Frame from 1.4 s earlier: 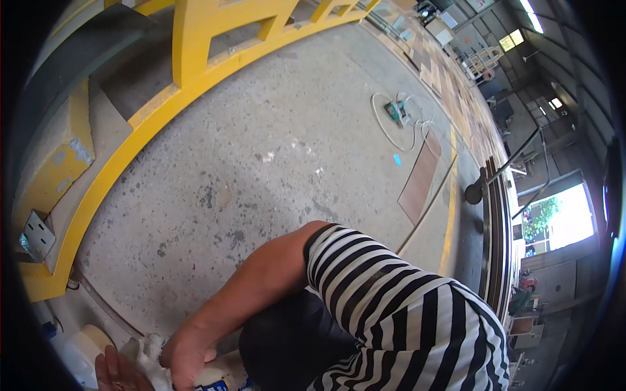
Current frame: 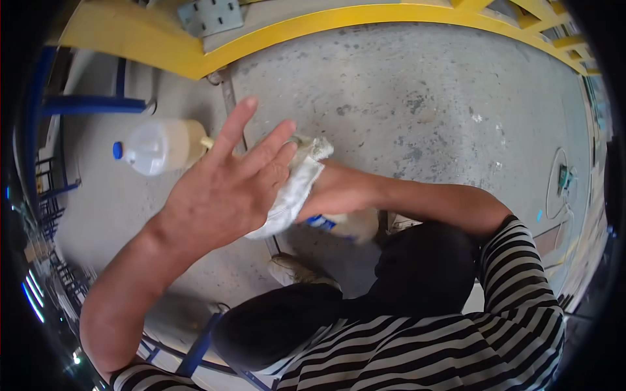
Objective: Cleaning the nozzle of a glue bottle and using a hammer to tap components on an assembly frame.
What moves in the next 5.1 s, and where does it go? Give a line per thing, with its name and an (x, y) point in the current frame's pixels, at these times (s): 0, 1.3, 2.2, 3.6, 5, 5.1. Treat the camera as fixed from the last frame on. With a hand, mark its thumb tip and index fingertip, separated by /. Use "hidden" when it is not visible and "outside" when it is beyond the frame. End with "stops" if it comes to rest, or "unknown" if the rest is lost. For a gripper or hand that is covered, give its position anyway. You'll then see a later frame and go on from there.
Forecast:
crumpled white rag: (295, 186) (604, 242) hidden hidden hidden hidden
small metal blade: hidden hidden (403, 73) (403, 73) hidden (594, 91)

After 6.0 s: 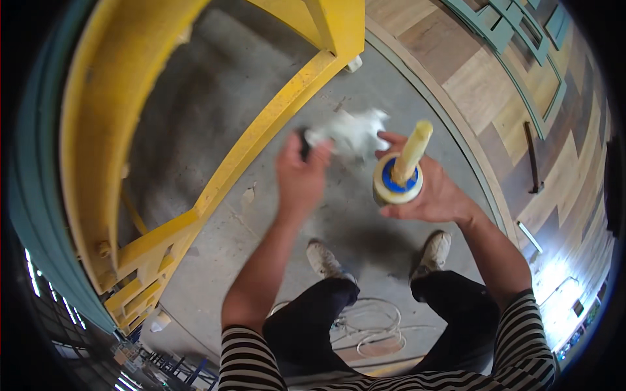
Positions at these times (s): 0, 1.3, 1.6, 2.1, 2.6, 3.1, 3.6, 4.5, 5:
wood glue bottle with blue cap and long nozzle: (398, 179) (451, 159) (455, 153) (458, 140) (452, 149) (444, 159) (442, 186) (470, 190) (471, 200)
crumpled white rag: (350, 134) (326, 79) stops
small metal blade: (304, 144) (448, 132) (450, 145) (456, 145) (455, 149) (442, 160) (429, 162) (468, 162) (463, 168)
left hand: (327, 141)/(323, 135) (428, 142)/(447, 131) (425, 152)/(443, 141) (432, 153)/(443, 145) (430, 159)/(432, 162) (416, 170)/(419, 173) (404, 170)/(411, 173) (437, 165)/(450, 166) (437, 171)/(444, 175)
right hand: (384, 216)/(383, 160) (435, 162)/(446, 126) (435, 161)/(454, 126) (437, 152)/(463, 128) (436, 162)/(455, 137) (427, 177)/(445, 144) (424, 184)/(437, 153) (464, 186)/(457, 147) (462, 199)/(454, 159)

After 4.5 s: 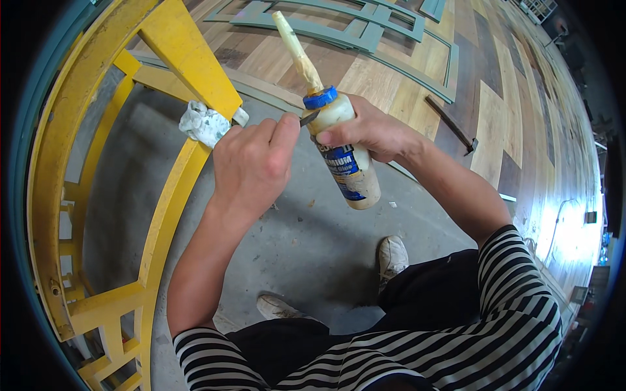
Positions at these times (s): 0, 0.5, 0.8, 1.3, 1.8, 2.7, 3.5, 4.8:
wood glue bottle with blue cap and long nozzle: (339, 149) (346, 158) (345, 157) (345, 156) (332, 114) (334, 143) (338, 167) (326, 125)
small metal blade: (308, 118) (311, 129) (311, 131) (311, 131) (303, 116) (303, 125) (281, 140) (296, 125)
left hand: (282, 137)/(289, 129) (288, 144)/(291, 141) (291, 151)/(290, 150) (293, 151)/(292, 151) (284, 146)/(282, 145) (277, 146)/(277, 148) (265, 162)/(261, 164) (282, 138)/(276, 142)
right hand: (320, 142)/(308, 120) (325, 155)/(311, 132) (324, 162)/(313, 135) (322, 162)/(315, 130) (312, 130)/(335, 99) (312, 150)/(323, 124) (314, 157)/(311, 126) (299, 143)/(309, 96)

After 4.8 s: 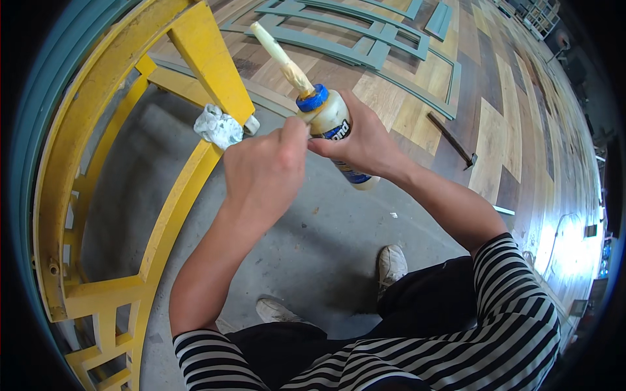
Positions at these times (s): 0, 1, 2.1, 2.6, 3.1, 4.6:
wood glue bottle with blue cap and long nozzle: (335, 131) (327, 140) (335, 137) (336, 125) (331, 117) (329, 121)
small metal blade: (309, 128) (301, 134) (273, 129) (306, 129) (310, 113) (284, 140)
left hand: (296, 139)/(291, 142) (283, 157)/(281, 156) (279, 137)/(297, 142) (307, 135)/(312, 132) (297, 136)/(293, 145) (290, 144)/(303, 134)
right hand: (311, 146)/(321, 105) (315, 159)/(323, 123) (333, 122)/(308, 90) (308, 136)/(324, 89) (315, 140)/(324, 92) (325, 104)/(315, 84)

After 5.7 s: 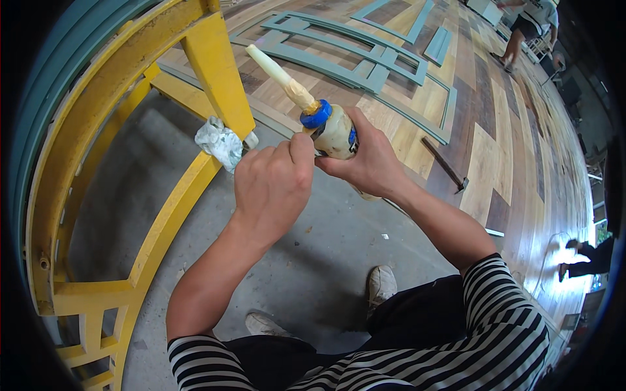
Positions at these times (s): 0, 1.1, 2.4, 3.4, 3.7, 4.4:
wood glue bottle with blue cap and long nozzle: (335, 138) (336, 139) (334, 152) (335, 146) (335, 156) (358, 177)
small metal blade: (316, 133) (318, 136) (309, 167) (319, 143) (311, 149) (259, 174)
left hand: (298, 156)/(298, 158) (297, 162)/(295, 161) (311, 172)/(311, 158) (299, 169)/(298, 170) (289, 170)/(288, 170) (251, 188)/(248, 189)
right hand: (319, 162)/(333, 118) (321, 164)/(333, 123) (354, 139)/(320, 119) (323, 170)/(332, 122) (323, 178)/(328, 132) (357, 182)/(314, 147)

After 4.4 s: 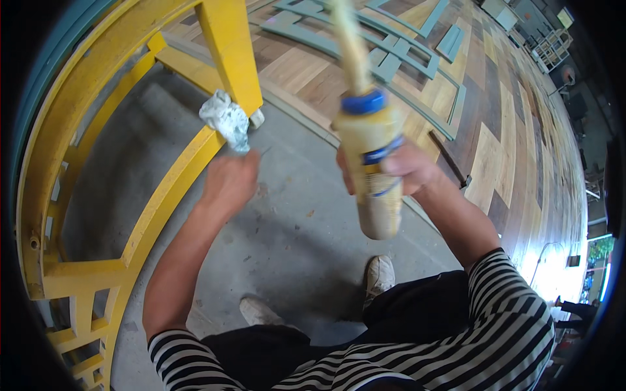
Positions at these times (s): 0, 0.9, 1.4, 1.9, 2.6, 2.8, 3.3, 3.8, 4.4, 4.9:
wood glue bottle with blue cap and long nozzle: (373, 161) (350, 174) (350, 181) (380, 215) (364, 230) (379, 210) (371, 230) (351, 242) (367, 229) (425, 216)
small metal blade: (264, 153) (183, 235) hidden hidden hidden hidden hidden hidden hidden hidden
left hand: (255, 168)/(251, 169) (184, 245)/(184, 243) (130, 268)/(129, 266) (126, 257)/(122, 247) (364, 191)/(363, 185) (382, 176)/(384, 172) (377, 198)/(376, 191) (332, 221)/(329, 214) (362, 200)/(373, 188) (346, 164)/(349, 149)
right hand: (374, 165)/(327, 127) (364, 170)/(321, 139) (348, 193)/(337, 168) (374, 213)/(372, 195) (363, 230)/(342, 219) (355, 221)/(363, 186) (355, 232)/(341, 217) (339, 251)/(330, 236) (357, 230)/(344, 226) (420, 206)/(421, 206)

